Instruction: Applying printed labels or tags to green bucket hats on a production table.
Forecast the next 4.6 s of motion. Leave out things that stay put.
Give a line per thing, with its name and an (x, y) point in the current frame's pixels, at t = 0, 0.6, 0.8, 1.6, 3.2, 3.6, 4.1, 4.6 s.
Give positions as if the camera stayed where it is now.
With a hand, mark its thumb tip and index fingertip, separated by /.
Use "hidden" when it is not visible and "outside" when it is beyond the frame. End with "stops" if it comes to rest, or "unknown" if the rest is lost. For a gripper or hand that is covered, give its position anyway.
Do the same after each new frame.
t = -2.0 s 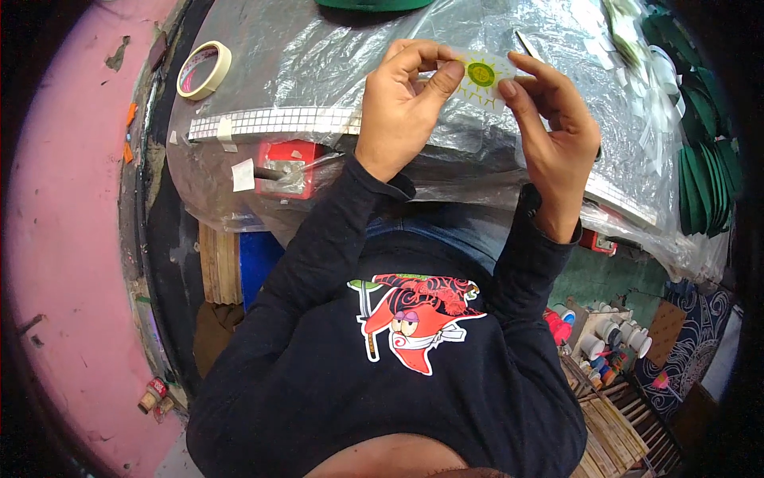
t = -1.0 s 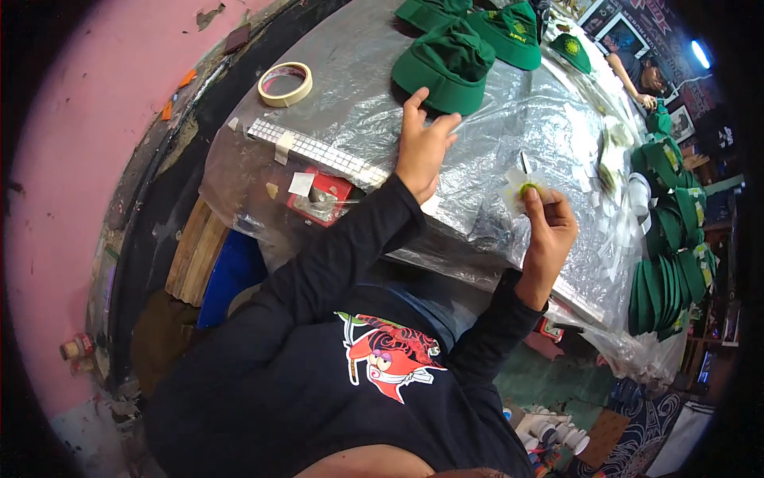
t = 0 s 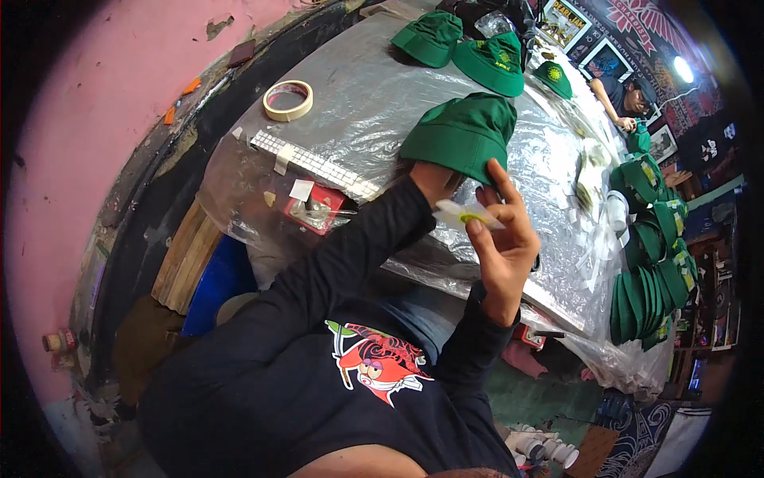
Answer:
green bucket hat: (462, 136) (460, 140) (446, 139) (449, 140) (457, 137) (468, 125) (446, 159) (438, 155)
clear label with yellow sun logo: (469, 217) (462, 250) (458, 252) (454, 262) (440, 241) (530, 175) (470, 152) (494, 172)
left hand: (472, 151)/(483, 133) (459, 149)/(480, 135) (441, 149)/(467, 136) (440, 144)/(468, 130) (426, 139)/(469, 146) (442, 110)/(492, 115) (410, 133)/(427, 120) (406, 142)/(420, 127)
right hand: (470, 219)/(477, 216) (463, 249)/(469, 245) (459, 253)/(466, 248) (456, 265)/(465, 261) (441, 253)/(453, 244) (532, 186)/(532, 176) (484, 150)/(473, 143) (505, 172)/(498, 166)

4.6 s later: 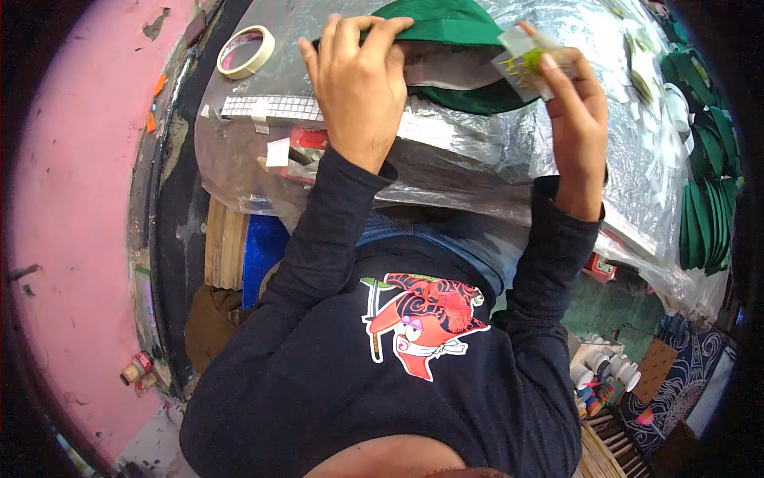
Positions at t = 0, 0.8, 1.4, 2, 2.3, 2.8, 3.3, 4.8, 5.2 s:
green bucket hat: (448, 50) (454, 64) (447, 57) (447, 61) (455, 71) (451, 78) (450, 81) (446, 82) (444, 89)
clear label with yellow sun logo: (532, 62) (552, 88) (478, 113) (510, 165) (508, 199) (508, 53) (502, 44) (500, 48) (491, 45)
left hand: (398, 45)/(409, 21) (392, 72)/(423, 49) (394, 104)/(423, 75) (477, 101)/(479, 73) (493, 133)/(495, 100) (495, 142)/(500, 105) (495, 147)/(499, 107) (495, 156)/(497, 110) (489, 160)/(491, 112)
right hand: (548, 61)/(536, 52) (564, 83)/(558, 82) (485, 111)/(488, 112) (516, 165)/(526, 166) (519, 205)/(527, 198) (512, 50)/(539, 25) (506, 41)/(545, 20) (502, 44)/(541, 24) (501, 50)/(577, 27)

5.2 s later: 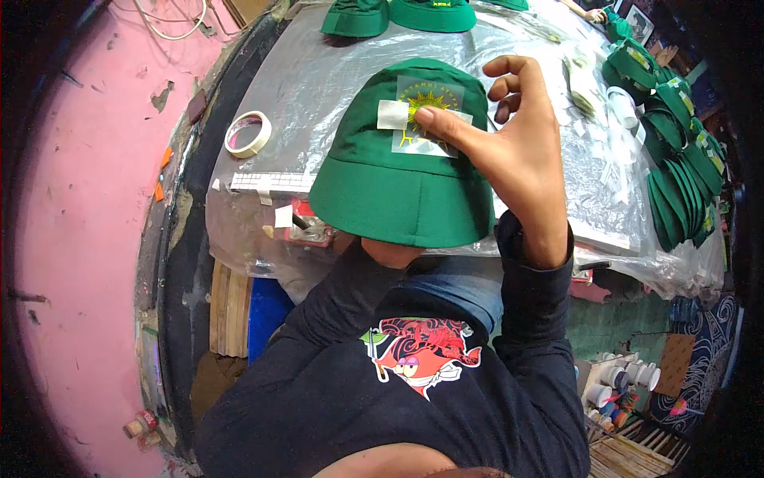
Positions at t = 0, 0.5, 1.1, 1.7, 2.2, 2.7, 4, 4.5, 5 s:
green bucket hat: (406, 155) (405, 163) (402, 160) (400, 160) (405, 160) (413, 137) (398, 156) stops
clear label with yellow sun logo: (427, 116) (434, 130) (421, 124) (433, 128) (446, 122) (454, 95) (460, 109) (450, 121) (458, 121)
left hand: (450, 206)/(445, 167) (451, 210)/(446, 169) (453, 207)/(444, 166) (459, 211)/(450, 167) (457, 208)/(446, 163) (341, 190)/(412, 140) (358, 178)/(400, 138) (368, 170)/(408, 138) (361, 167)/(405, 134)
right hand: (433, 118)/(490, 80) (431, 126)/(461, 76) (409, 212)/(434, 82) (380, 251)/(415, 104) (398, 250)/(431, 116) (469, 196)/(455, 177) (460, 173)/(430, 121) (487, 153)/(445, 95) (497, 175)/(483, 86)

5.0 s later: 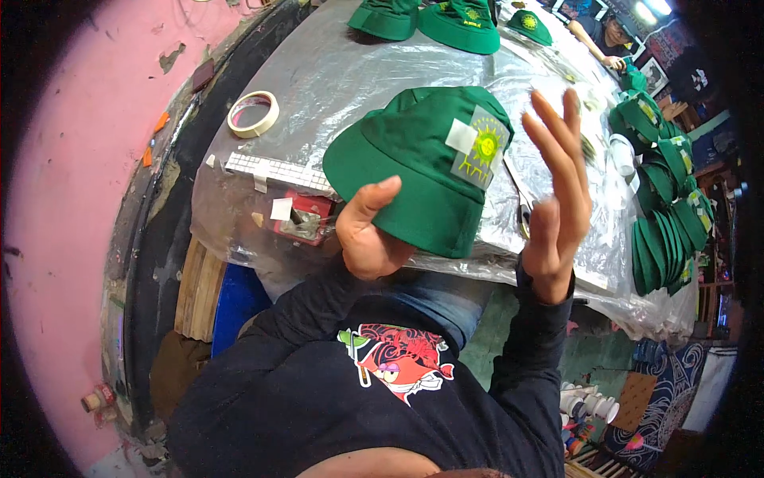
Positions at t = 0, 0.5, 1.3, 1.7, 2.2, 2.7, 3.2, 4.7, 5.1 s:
green bucket hat: (420, 167) (413, 145) (414, 149) (414, 148) (411, 144) (400, 141) (397, 143) (445, 24) (424, 93)
clear label with yellow sun logo: (482, 147) (437, 104) (437, 109) (435, 106) (434, 105) (418, 99) (413, 99) (479, 9) (439, 79)
left hand: (378, 173)/(426, 148) (349, 167)/(428, 132) (392, 176)/(422, 150) (387, 176)/(418, 150) (384, 173)/(417, 145) (370, 164)/(402, 134) (366, 170)/(400, 141) (431, 306)/(486, 238) (306, 141)/(316, 85)
right hand: (519, 211)/(519, 122) (454, 222)/(447, 205) (491, 167)/(467, 109) (464, 183)/(453, 118) (482, 167)/(465, 102) (474, 173)/(455, 118) (465, 171)/(462, 116) (463, 74)/(456, 64) (461, 126)/(485, 113)

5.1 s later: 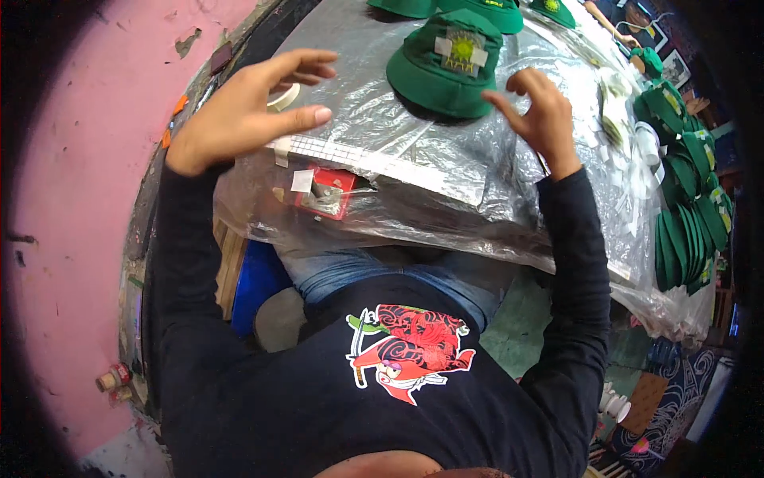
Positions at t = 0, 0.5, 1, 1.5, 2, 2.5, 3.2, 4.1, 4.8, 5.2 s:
green bucket hat: (446, 66) (446, 62) (438, 58) (437, 58) (437, 58) (437, 58) (425, 64) stops
clear label with yellow sun logo: (461, 51) (449, 54) stops
roll of masking tape: (282, 96) (282, 96) (282, 96) (282, 96) (282, 96) (282, 96) (282, 96) (272, 92) (335, 87) (394, 125)
left hand: (326, 112)/(335, 58) (416, 86)/(407, 20) (406, 77)/(392, 22) (403, 77)/(394, 36) unknown
right hand: (485, 102)/(509, 89) (470, 98)/(489, 61) stops

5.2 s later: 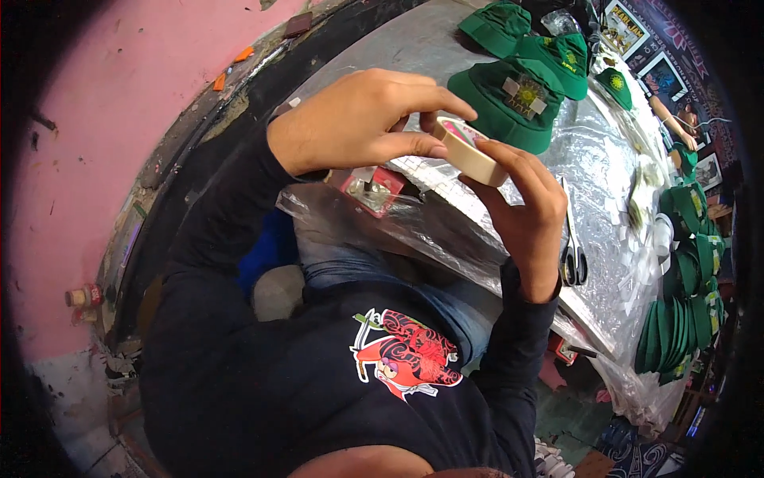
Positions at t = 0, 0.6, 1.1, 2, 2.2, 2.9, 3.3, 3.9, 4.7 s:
roll of masking tape: (470, 151) (489, 191) (491, 194) (471, 178) (473, 178) (476, 184) (477, 186) (474, 192) (447, 166)
black-handled scissors: (572, 237) (572, 237) (572, 237) (571, 242) (575, 240) (558, 220) (552, 208) (548, 219) (591, 249)
small piece of masking tape: hidden hidden (482, 149) (481, 147) (484, 147) (492, 155) (494, 162) (495, 171) (449, 81)
left hand: (438, 153)/(463, 120) (468, 150)/(489, 136) (478, 184)/(481, 136) (475, 169)/(478, 133) (478, 171)/(482, 132) (487, 174)/(494, 136) (489, 174)/(498, 138) (479, 195)/(499, 152) (429, 105)/(440, 80)
right hand: (479, 177)/(485, 141) (510, 174)/(503, 152) (500, 174)/(487, 183) (579, 274)/(588, 268) (592, 272)/(599, 261) (578, 256)/(590, 233) (574, 245)/(589, 223) (553, 270)/(583, 226) (589, 276)/(605, 265)

